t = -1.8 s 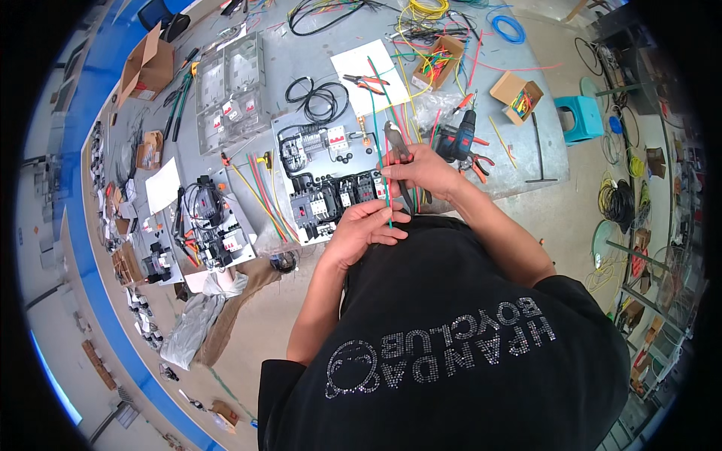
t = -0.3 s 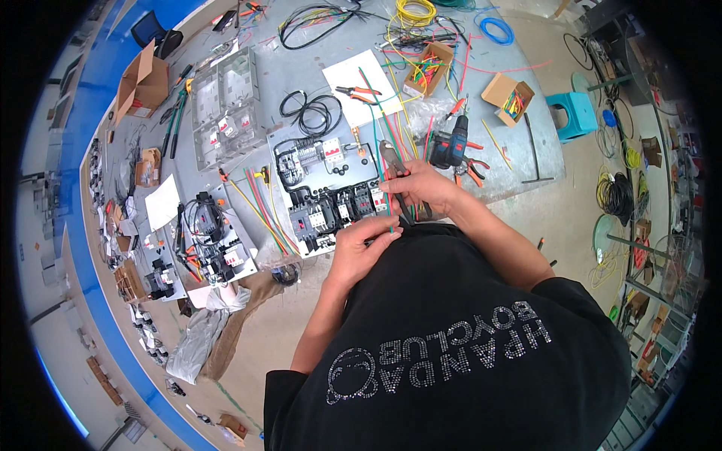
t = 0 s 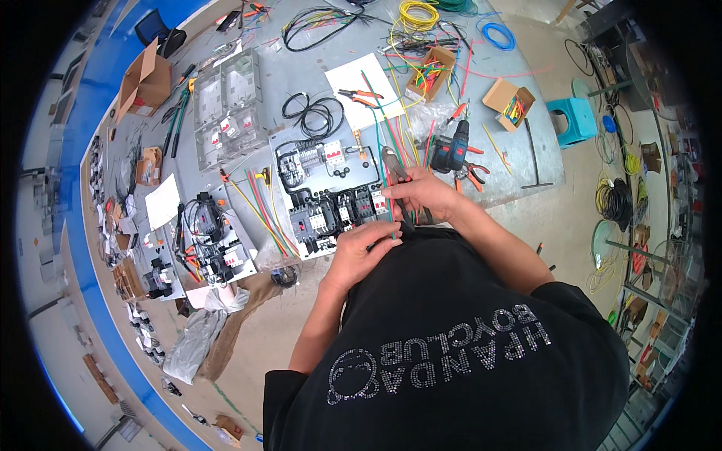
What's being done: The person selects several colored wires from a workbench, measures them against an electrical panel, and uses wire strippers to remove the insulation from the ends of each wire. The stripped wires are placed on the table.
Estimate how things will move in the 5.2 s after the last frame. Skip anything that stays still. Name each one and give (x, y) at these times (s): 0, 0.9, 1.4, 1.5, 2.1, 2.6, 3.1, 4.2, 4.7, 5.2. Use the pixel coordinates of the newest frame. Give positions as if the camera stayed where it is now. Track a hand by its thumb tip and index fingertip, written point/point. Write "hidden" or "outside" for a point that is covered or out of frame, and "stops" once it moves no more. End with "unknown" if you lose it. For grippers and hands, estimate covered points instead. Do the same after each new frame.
dark cable cutters: (397, 175) (391, 194) (400, 181) (400, 175) (382, 172) (385, 161) (365, 122) (374, 192) (376, 203) (382, 201)
green wire piece: (390, 209) (382, 219) (355, 211) (354, 214) (360, 224) (356, 211) (333, 157) (347, 189) (345, 201) (348, 201)
red wire piece: (393, 197) (381, 221) (357, 215) (353, 217) (357, 227) (353, 213) (328, 158) (349, 186) (346, 198) (351, 194)
left hand: (395, 242)/(398, 228) (375, 178)/(385, 185) (355, 176)/(361, 183) (355, 178)/(363, 186) (366, 181)/(376, 191) (366, 170)/(373, 182) (341, 114)/(347, 125) (330, 172)/(337, 166) (329, 188)/(337, 182) (336, 194)/(343, 191)
right hand: (386, 190)/(387, 193) (381, 214)/(384, 217) (389, 190)/(389, 201) (392, 185)/(396, 179) (381, 182)/(368, 159) (381, 170)/(376, 153) (358, 133)/(366, 127) (361, 206)/(365, 216) (363, 217)/(369, 226) (369, 217)/(372, 226)

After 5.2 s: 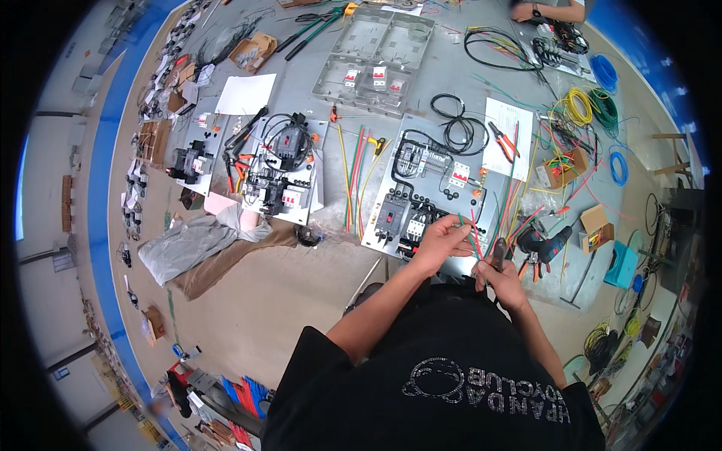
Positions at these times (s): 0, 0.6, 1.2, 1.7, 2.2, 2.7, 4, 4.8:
dark cable cutters: (498, 258) (490, 283) (532, 319) (560, 360) (552, 377) (538, 401) outside outside
green wire piece: (469, 238) (469, 255) (528, 297) (571, 336) (565, 357) (554, 390) outside outside
red wire piece: (476, 235) (472, 254) (528, 299) (571, 338) (565, 358) (552, 390) outside outside
left hand: (465, 226)/(470, 226) (465, 239)/(467, 246) (528, 285)/(526, 285) (576, 330)/(577, 329) (569, 351)/(566, 351) (563, 386)/(558, 387) outside outside
right hand: (479, 264)/(474, 272) (473, 286)/(466, 291) (524, 327)/(512, 328) (557, 359)/(549, 358) (554, 371)/(547, 369) (542, 397)/(538, 391) outside outside

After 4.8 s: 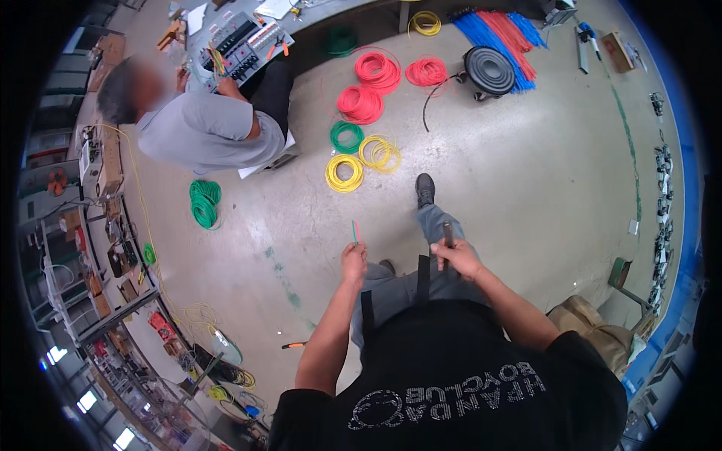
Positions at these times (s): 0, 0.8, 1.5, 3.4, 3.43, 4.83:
dark cable cutters: (449, 239) (457, 214) (349, 182) (360, 207) (360, 207) (329, 250)
green wire piece: (355, 237) (355, 162) (351, 207) (320, 221) (321, 221) (351, 285)
red wire piece: (358, 238) (357, 162) (349, 210) (319, 223) (320, 223) (345, 287)
yellow wire piece: hidden hidden (355, 199) (323, 219) (323, 219) (347, 277)
left hand: (364, 242)/(366, 247) (363, 162)/(360, 168) (361, 210)/(372, 211) (309, 212)/(321, 207) (310, 212)/(322, 208) (354, 283)/(371, 286)
right hand: (434, 246)/(440, 255) (449, 219)/(452, 224) (341, 192)/(349, 196) (358, 236)/(362, 225) (360, 236)/(363, 226) (331, 270)/(336, 265)

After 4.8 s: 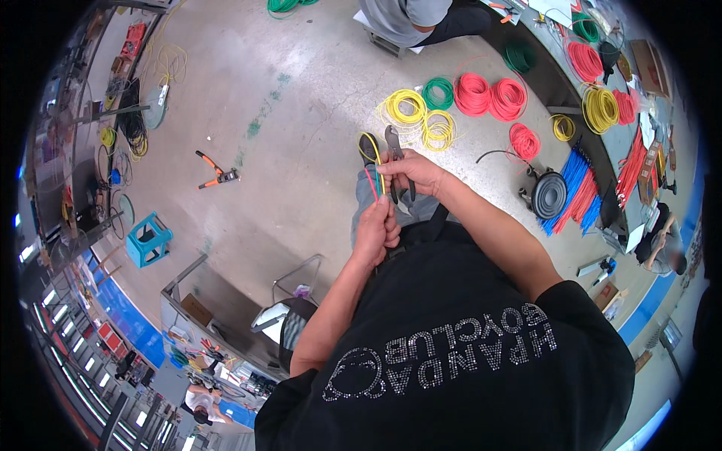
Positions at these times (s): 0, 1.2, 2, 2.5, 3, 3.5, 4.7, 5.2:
dark cable cutters: (396, 154) (386, 186) (380, 186) (379, 184) (392, 184) (348, 136) (225, 332) (204, 285)
green wire piece: (379, 194) (366, 205) (364, 204) (365, 202) (376, 195) (312, 184) (243, 326) (260, 352)
red wire piece: (372, 189) (360, 205) (359, 205) (359, 203) (372, 196) (309, 187) (242, 326) (261, 352)
yellow wire piece: (382, 185) (369, 204) (368, 203) (368, 201) (377, 191) (315, 179) (242, 325) (259, 351)
left hand: (383, 195)/(391, 212) (371, 215)/(381, 218) (368, 215)/(379, 225) (369, 213)/(378, 228) (376, 207)/(381, 226) (318, 192)/(336, 203) (251, 332)/(257, 326) (261, 349)/(260, 343)
right hand: (379, 166)/(383, 167) (398, 194)/(388, 187) (391, 194)/(391, 190) (395, 198)/(398, 190) (395, 198)/(404, 194) (344, 153)/(345, 155) (240, 326)/(242, 321) (214, 280)/(214, 273)

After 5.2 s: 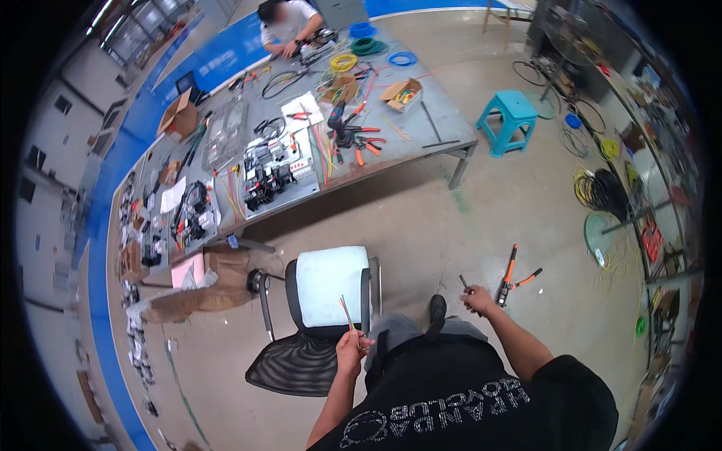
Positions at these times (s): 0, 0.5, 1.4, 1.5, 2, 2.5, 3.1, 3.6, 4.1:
dark cable cutters: (467, 289) (439, 210) (395, 140) stops
green wire piece: (347, 317) (335, 254) (332, 129) (329, 119) (319, 105) (293, 112) (283, 118) (288, 109) (290, 107)
red wire piece: (346, 318) (333, 255) (329, 130) (326, 120) (315, 104) (291, 113) (280, 120) (286, 110) (288, 108)
yellow wire piece: (350, 317) (337, 254) (334, 128) (333, 117) (325, 96) (299, 103) (291, 109) (293, 97) (297, 97)
left hand: (354, 331)/(362, 335) (340, 260)/(349, 260) (331, 133)/(340, 137) (329, 125)/(339, 129) (318, 108)/(325, 111) (291, 117)/(294, 123) (277, 126)/(278, 133) (283, 116)/(291, 120) (287, 115)/(292, 120)
right hand: (459, 299)/(463, 296) (436, 221)/(443, 221) (335, 130)/(337, 138) (331, 121)/(334, 127) (322, 94)/(325, 100) (289, 108)/(297, 113) (293, 99)/(298, 105) (294, 82)/(296, 87) (301, 82)/(302, 88)

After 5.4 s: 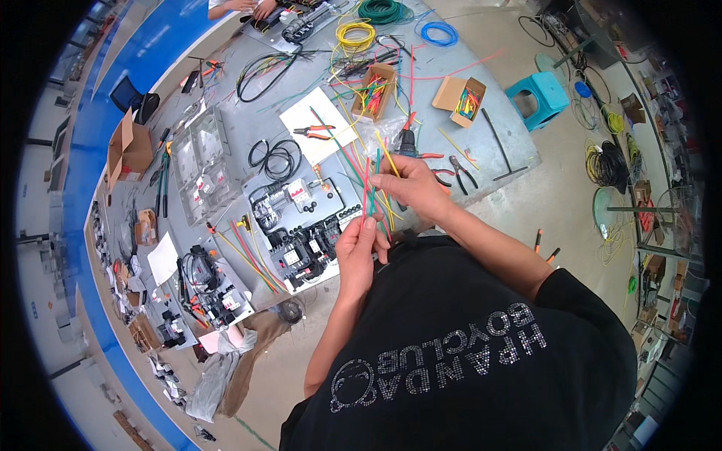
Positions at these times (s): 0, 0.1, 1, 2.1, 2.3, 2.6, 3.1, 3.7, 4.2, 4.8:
green wire piece: (373, 196) (376, 198) (378, 204) (378, 201) (373, 205) (364, 228) (357, 227) (357, 216) (359, 261) (369, 303)
red wire piece: (365, 200) (368, 201) (370, 206) (365, 208) (359, 212) (354, 230) (350, 232) (351, 223) (353, 264) (356, 306)
yellow wire piece: (394, 168) (396, 165) (390, 175) (393, 176) (387, 179) (376, 207) (366, 211) (363, 198) (366, 241) (381, 294)
left hand: (369, 219)/(383, 219) (371, 221)/(386, 221) (373, 223)/(389, 222) (377, 226)/(386, 222) (370, 228)/(381, 225) (355, 243)/(370, 243) (352, 244)/(361, 247) (351, 234)/(358, 238) (357, 274)/(364, 272) (365, 315)/(368, 304)
right hand: (372, 180)/(385, 185) (376, 176)/(385, 179) (374, 182)/(381, 186) (380, 181)/(378, 191) (373, 186)/(373, 198) (363, 213)/(366, 223) (356, 220)/(359, 227) (354, 206)/(353, 212) (358, 249)/(355, 248) (373, 298)/(368, 299)

